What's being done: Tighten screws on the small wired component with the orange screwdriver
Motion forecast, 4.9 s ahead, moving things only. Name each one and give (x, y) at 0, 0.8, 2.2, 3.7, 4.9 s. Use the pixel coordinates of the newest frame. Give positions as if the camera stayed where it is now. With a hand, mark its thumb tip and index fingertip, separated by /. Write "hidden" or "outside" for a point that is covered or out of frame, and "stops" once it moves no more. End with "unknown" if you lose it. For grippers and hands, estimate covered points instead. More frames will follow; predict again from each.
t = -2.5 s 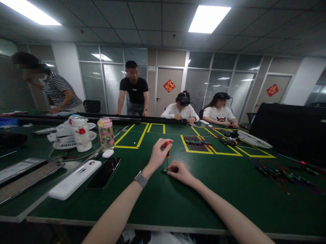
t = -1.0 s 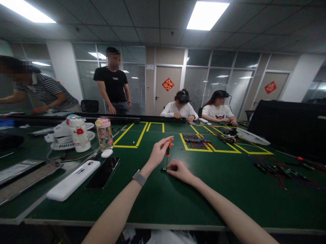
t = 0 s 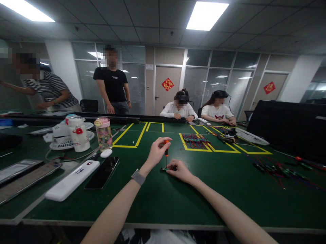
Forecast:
orange screwdriver: (166, 150) (167, 150) (166, 148) (162, 143) (163, 143)
small black wired component: (168, 169) (168, 169) (167, 166) (167, 161) (167, 161)
left hand: (170, 143)/(172, 140) (167, 140)/(171, 136) (168, 143)/(171, 136) (160, 134)/(162, 131) (162, 135)/(165, 131)
right hand: (167, 171)/(166, 170) (168, 172)/(166, 170) (168, 167)/(167, 166) (167, 163)/(166, 160) (167, 163)/(166, 161)

